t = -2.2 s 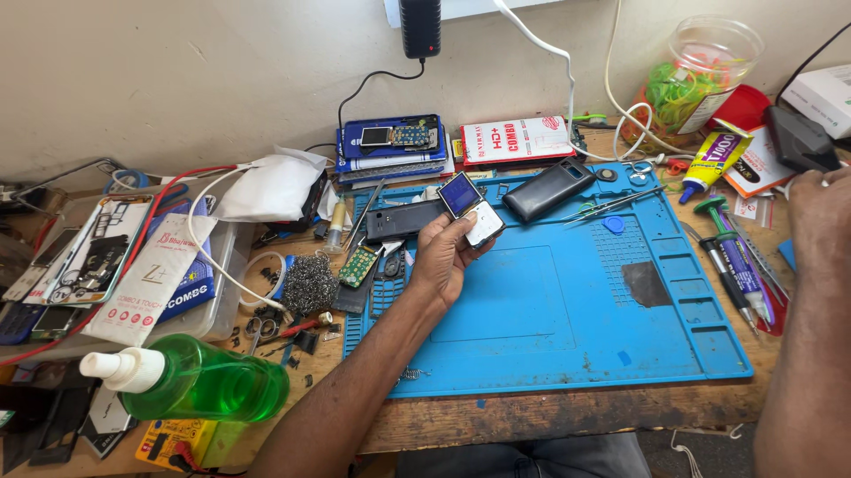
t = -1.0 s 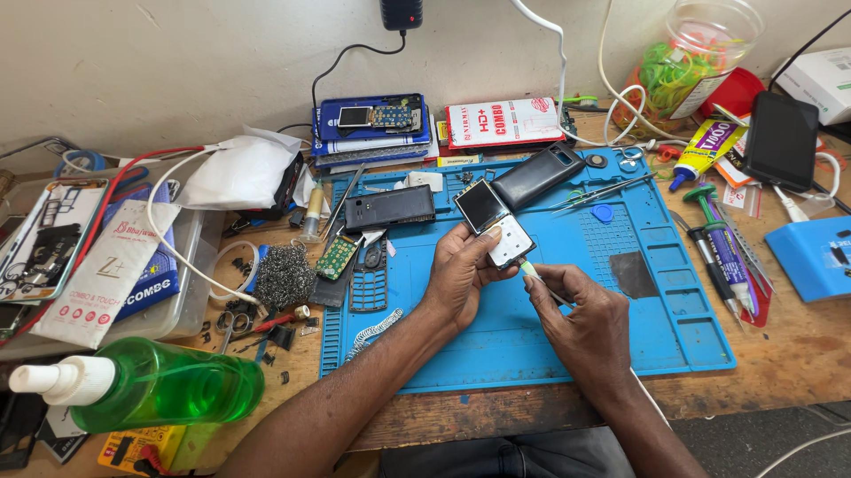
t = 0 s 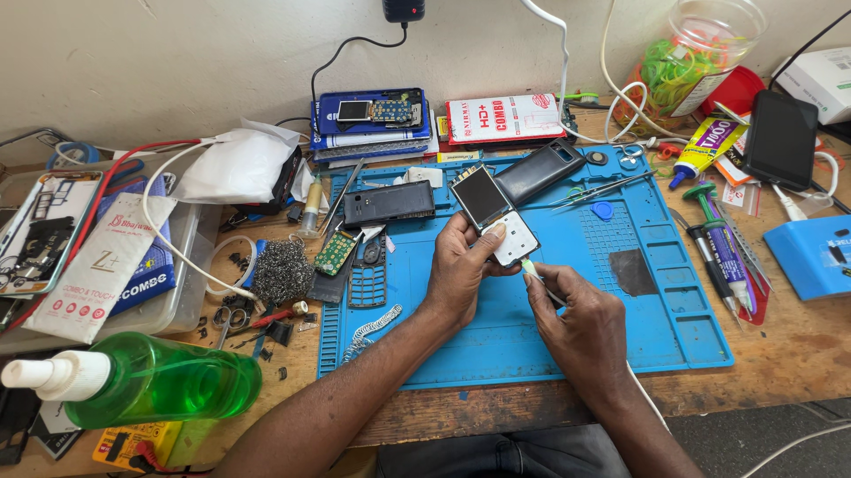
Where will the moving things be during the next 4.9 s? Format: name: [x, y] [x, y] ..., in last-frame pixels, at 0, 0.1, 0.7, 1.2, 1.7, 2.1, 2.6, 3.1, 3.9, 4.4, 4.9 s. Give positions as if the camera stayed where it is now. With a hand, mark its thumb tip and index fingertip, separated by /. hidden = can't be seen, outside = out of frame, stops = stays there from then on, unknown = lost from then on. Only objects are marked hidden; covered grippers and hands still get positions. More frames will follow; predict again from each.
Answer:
phone circuit board with screen: [495, 216] [495, 216] [523, 245] [567, 278] [509, 223] [513, 187] [470, 202] [485, 205] [509, 216] [491, 213] [493, 205]
white charging cable: [640, 385] [638, 385] [600, 385] stops
left hand: [499, 228]/[499, 217] [500, 230]/[498, 217] [526, 258]/[528, 244] [567, 297]/[563, 281] [507, 237]/[502, 235] [514, 208]/[511, 208] [468, 222]/[457, 228] [486, 223]/[484, 220] [509, 235]/[512, 231] [490, 229]/[487, 233] [495, 226]/[499, 225]
right hand: [529, 284]/[533, 271] [526, 284]/[532, 271] [609, 316]/[625, 285] [584, 319]/[584, 292] [522, 249]/[535, 261] [525, 210]/[519, 211] [479, 225]/[482, 228] [492, 231]/[488, 228] outside outside [775, 281]/[789, 252]

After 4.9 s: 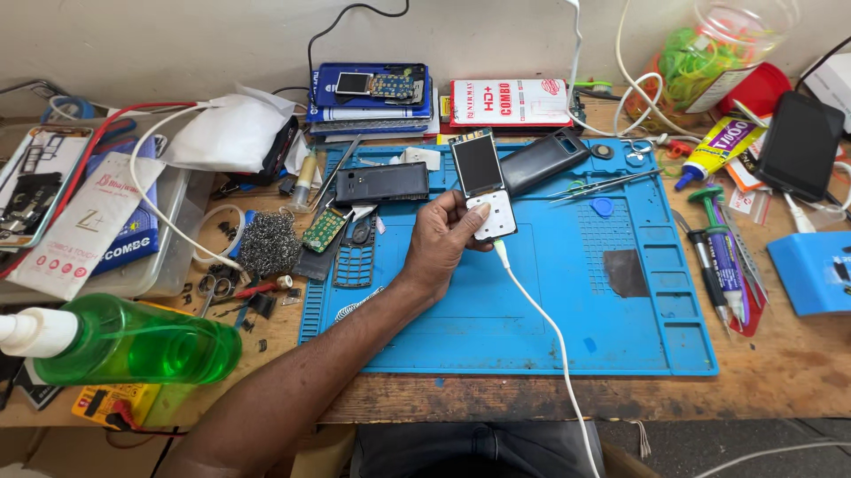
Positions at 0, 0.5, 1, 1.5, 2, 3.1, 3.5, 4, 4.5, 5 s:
phone circuit board with screen: [484, 189] [480, 186] [466, 181] [477, 185] [478, 186] [483, 187] stops
left hand: [484, 209]/[488, 209] [483, 206]/[486, 204] [471, 196]/[479, 197] [479, 202]/[486, 201] [484, 207]/[488, 201] stops
right hand: [747, 285]/[765, 259] [504, 248]/[497, 253] [507, 254]/[503, 264] [506, 249]/[498, 256] stops

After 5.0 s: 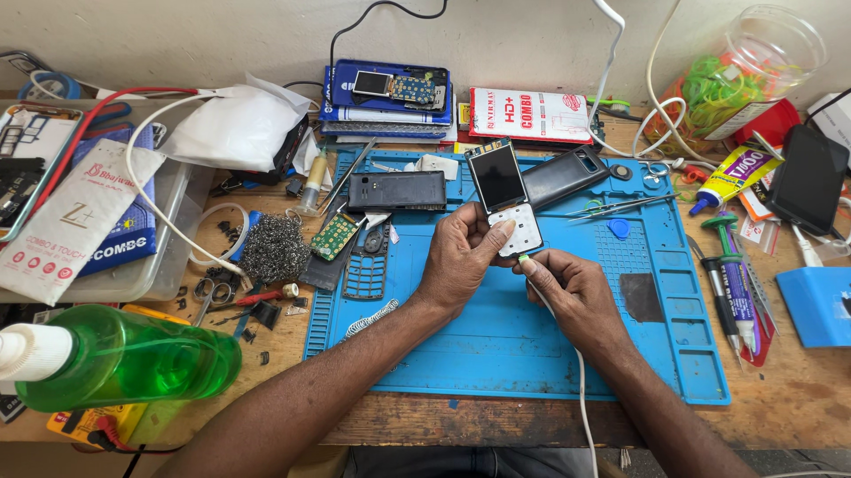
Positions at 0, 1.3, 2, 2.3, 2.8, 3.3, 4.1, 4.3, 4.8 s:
phone circuit board with screen: [505, 200] [539, 226] hidden hidden hidden hidden [452, 184] [465, 191] [469, 191]
black and white phone battery: hidden hidden [497, 227] [505, 232] [505, 233] [564, 143] [539, 102] stops
black phone inner frame: hidden hidden [494, 209] [507, 203] [508, 199] [481, 207] [479, 187] [505, 169] [534, 161]
left hand: [510, 225]/[512, 225] [534, 250]/[538, 237] [458, 200]/[519, 208] [477, 201]/[525, 234] [479, 202]/[522, 242] [446, 190]/[504, 184] [452, 195]/[466, 158] [445, 189]/[468, 160] [482, 204]/[463, 156]

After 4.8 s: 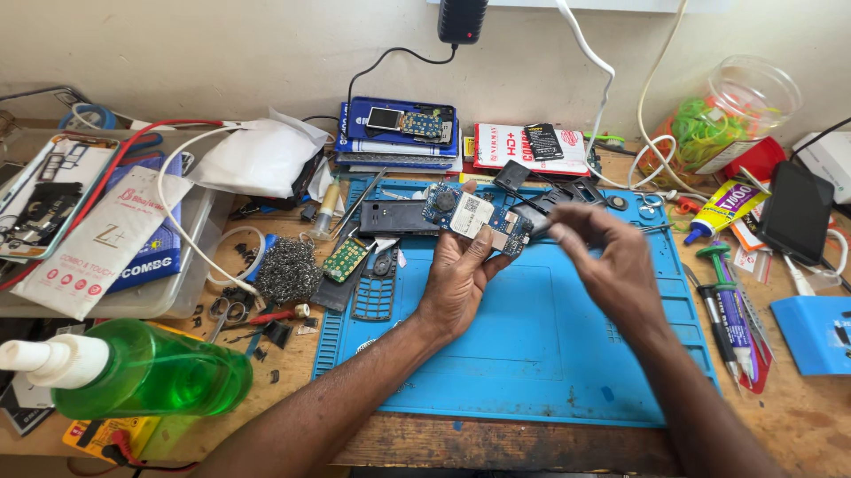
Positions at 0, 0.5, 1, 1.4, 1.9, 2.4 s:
phone circuit board with screen: [476, 219] [535, 288] [521, 309] [519, 309] [517, 309] [513, 297]
left hand: [487, 231]/[470, 186] [515, 260]/[528, 234] [527, 274]/[526, 256] [526, 271]/[527, 258] [526, 273]/[524, 255] [526, 267]/[531, 244]
right hand: [551, 238]/[556, 212] [572, 252]/[568, 230] [548, 271]/[534, 258] [546, 270]/[534, 262] [547, 272]/[533, 260] [562, 254]/[550, 237]

